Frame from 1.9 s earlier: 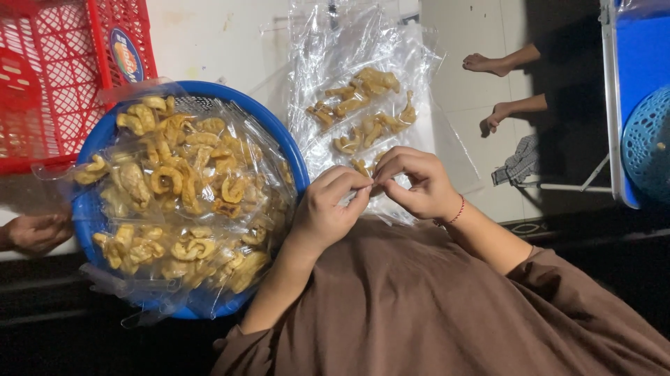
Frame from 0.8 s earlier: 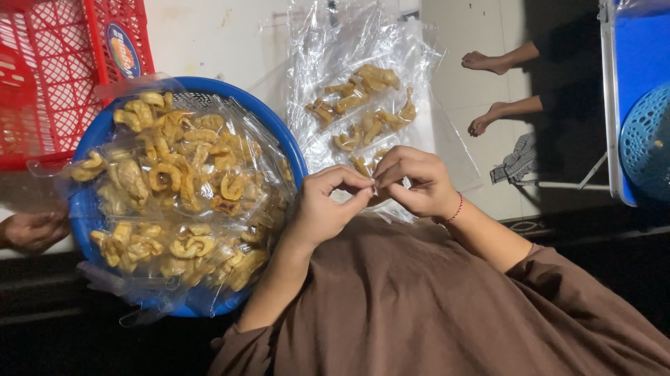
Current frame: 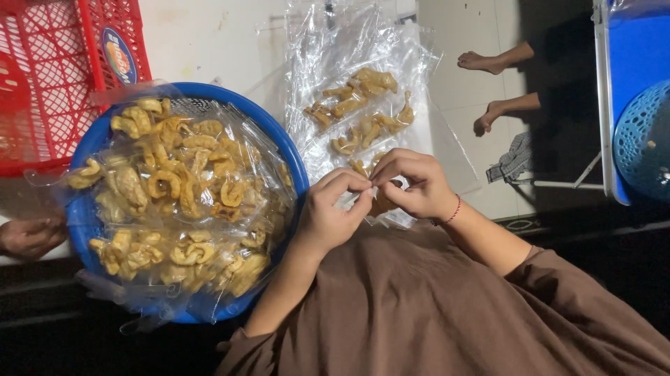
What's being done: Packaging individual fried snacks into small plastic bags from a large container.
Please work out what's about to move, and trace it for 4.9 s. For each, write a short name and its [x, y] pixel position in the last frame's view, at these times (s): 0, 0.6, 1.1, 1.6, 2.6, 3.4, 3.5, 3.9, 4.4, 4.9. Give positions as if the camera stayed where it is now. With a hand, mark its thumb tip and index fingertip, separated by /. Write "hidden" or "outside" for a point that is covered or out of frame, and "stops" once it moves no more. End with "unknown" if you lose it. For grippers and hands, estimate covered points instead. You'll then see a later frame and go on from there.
small clear bag of fried snacks: [379, 198] [358, 202] [390, 195] [504, 204] [392, 161] [401, 154] stops
small clear bag of fried snacks: hidden hidden hidden hidden hidden [233, 187] [223, 189] [233, 198] [363, 182] [386, 201]
left hand: [371, 188]/[370, 190] [348, 196]/[354, 194] [369, 183]/[370, 177] [414, 207]/[397, 199] [409, 213]/[388, 176] [272, 216]/[254, 184] [248, 215]/[235, 183] [240, 200]/[219, 170] [367, 190]/[353, 189] [372, 186]/[354, 153]
right hand: [378, 178]/[376, 186] [358, 192]/[358, 188] [387, 187]/[384, 175] [505, 175]/[492, 161] [397, 154]/[396, 136] [419, 223]/[406, 201] [418, 222]/[409, 214] [431, 210]/[427, 222] [362, 214]/[365, 171] [388, 194]/[382, 193]

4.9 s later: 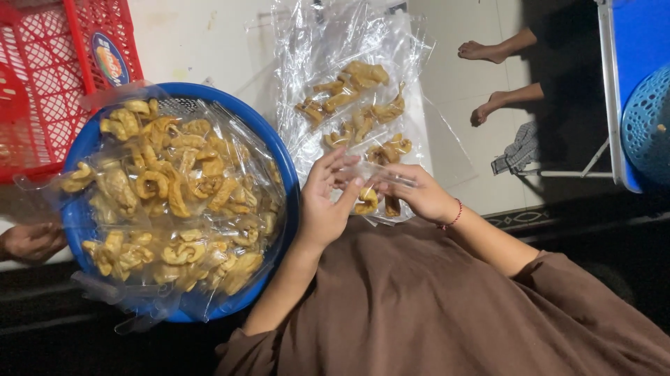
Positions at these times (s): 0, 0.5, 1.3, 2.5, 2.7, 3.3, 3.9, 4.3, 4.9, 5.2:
small clear bag of fried snacks: [375, 194] [383, 211] [373, 206] [373, 197] [371, 197] [372, 193] [369, 205] stops
left hand: [360, 180]/[340, 146] [362, 184]/[363, 176] [363, 185]/[369, 185] [364, 181]/[363, 181] [361, 184]/[364, 183] [358, 178]/[361, 177] [361, 182]/[364, 184] [359, 178]/[361, 176] [359, 183]/[360, 177] [362, 184]/[365, 183]
right hand: [378, 188]/[372, 187] [379, 183]/[377, 160] [389, 179]/[386, 178] [380, 180]/[381, 164] [373, 185]/[373, 181] [378, 178]/[380, 158] [381, 176]/[381, 178] [379, 176]/[377, 172] [374, 183]/[374, 183] [373, 188]/[372, 180]

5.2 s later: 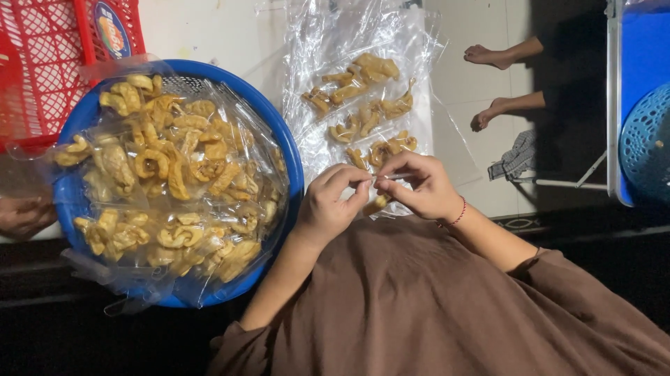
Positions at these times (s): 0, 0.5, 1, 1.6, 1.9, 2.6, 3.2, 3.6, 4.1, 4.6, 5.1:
small clear bag of fried snacks: [378, 196] [378, 193] [375, 190] [374, 193] [374, 192] [370, 188] [373, 193] [369, 185] [369, 190] [373, 188] [377, 190]

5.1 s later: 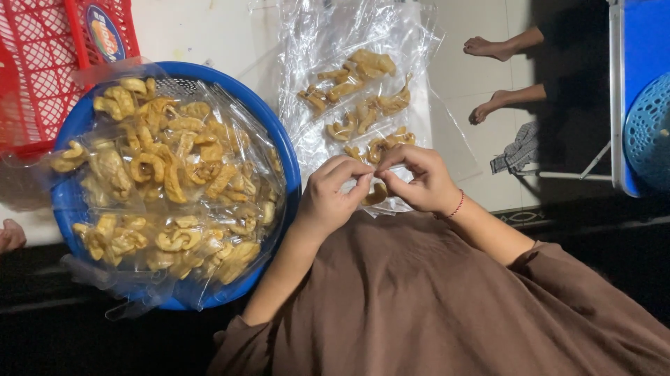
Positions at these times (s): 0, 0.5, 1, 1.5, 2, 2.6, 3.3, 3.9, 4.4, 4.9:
small clear bag of fried snacks: [375, 189] [372, 184] [373, 192] [377, 178] [400, 186] [429, 199] [401, 140] [409, 129] [410, 126] [413, 122]
left hand: [370, 172]/[373, 174] [365, 177]/[372, 175] [365, 179]/[369, 177] [354, 165]/[356, 165] [387, 178]/[377, 156] [386, 211]/[383, 194] [383, 211]/[379, 210] [382, 220]/[377, 220] [379, 213]/[379, 201] [253, 185]/[221, 158]
right hand: [378, 171]/[379, 173] [372, 179]/[376, 174] [374, 173]/[372, 178] [381, 177]/[380, 163] [407, 184]/[402, 160] [451, 189]/[442, 179] [397, 155]/[407, 119] [407, 130]/[409, 108] [399, 163]/[411, 131] [405, 193]/[401, 170]

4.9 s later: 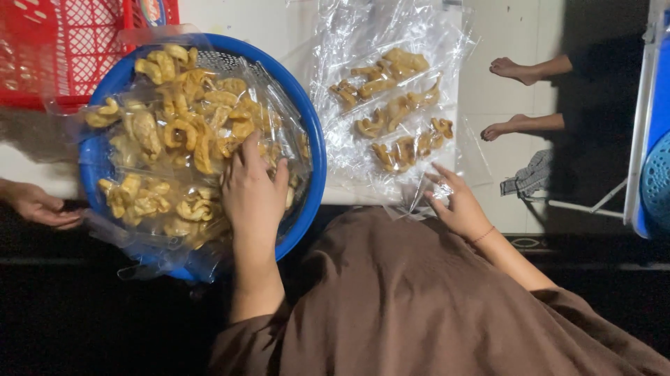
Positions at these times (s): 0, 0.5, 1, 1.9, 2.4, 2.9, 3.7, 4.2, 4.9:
small clear bag of fried snacks: [270, 157] [285, 154] [375, 167] [380, 201] [398, 191] [406, 179] [402, 188] stops
left hand: [282, 166]/[256, 134] [320, 170]/[306, 180] [363, 190]/[350, 190] [390, 185]/[402, 182] [390, 172]/[384, 148] [412, 211]/[385, 153] [395, 176]/[381, 173] [397, 182]/[397, 165] [397, 179]/[396, 172]
right hand: [423, 198]/[422, 175] [440, 220]/[447, 232] [399, 170]/[396, 134] [395, 181]/[391, 157] [404, 163]/[407, 151] [421, 147]/[417, 140] [409, 166]/[406, 164] [403, 172]/[403, 174] [404, 182]/[399, 179]

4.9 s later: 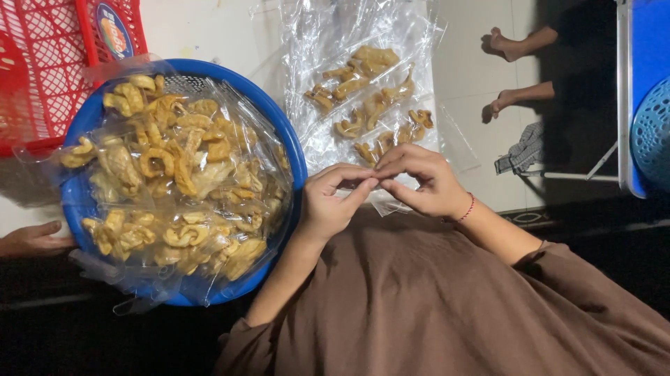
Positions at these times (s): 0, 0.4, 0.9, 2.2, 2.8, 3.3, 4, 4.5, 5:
left hand: [374, 179]/[372, 172] [372, 178]/[377, 175] [373, 181]/[378, 175] [374, 181]/[374, 176] [369, 184]/[370, 179] [368, 176]/[374, 176] [366, 172]/[369, 161] [370, 178]/[372, 173] [353, 183]/[361, 179]

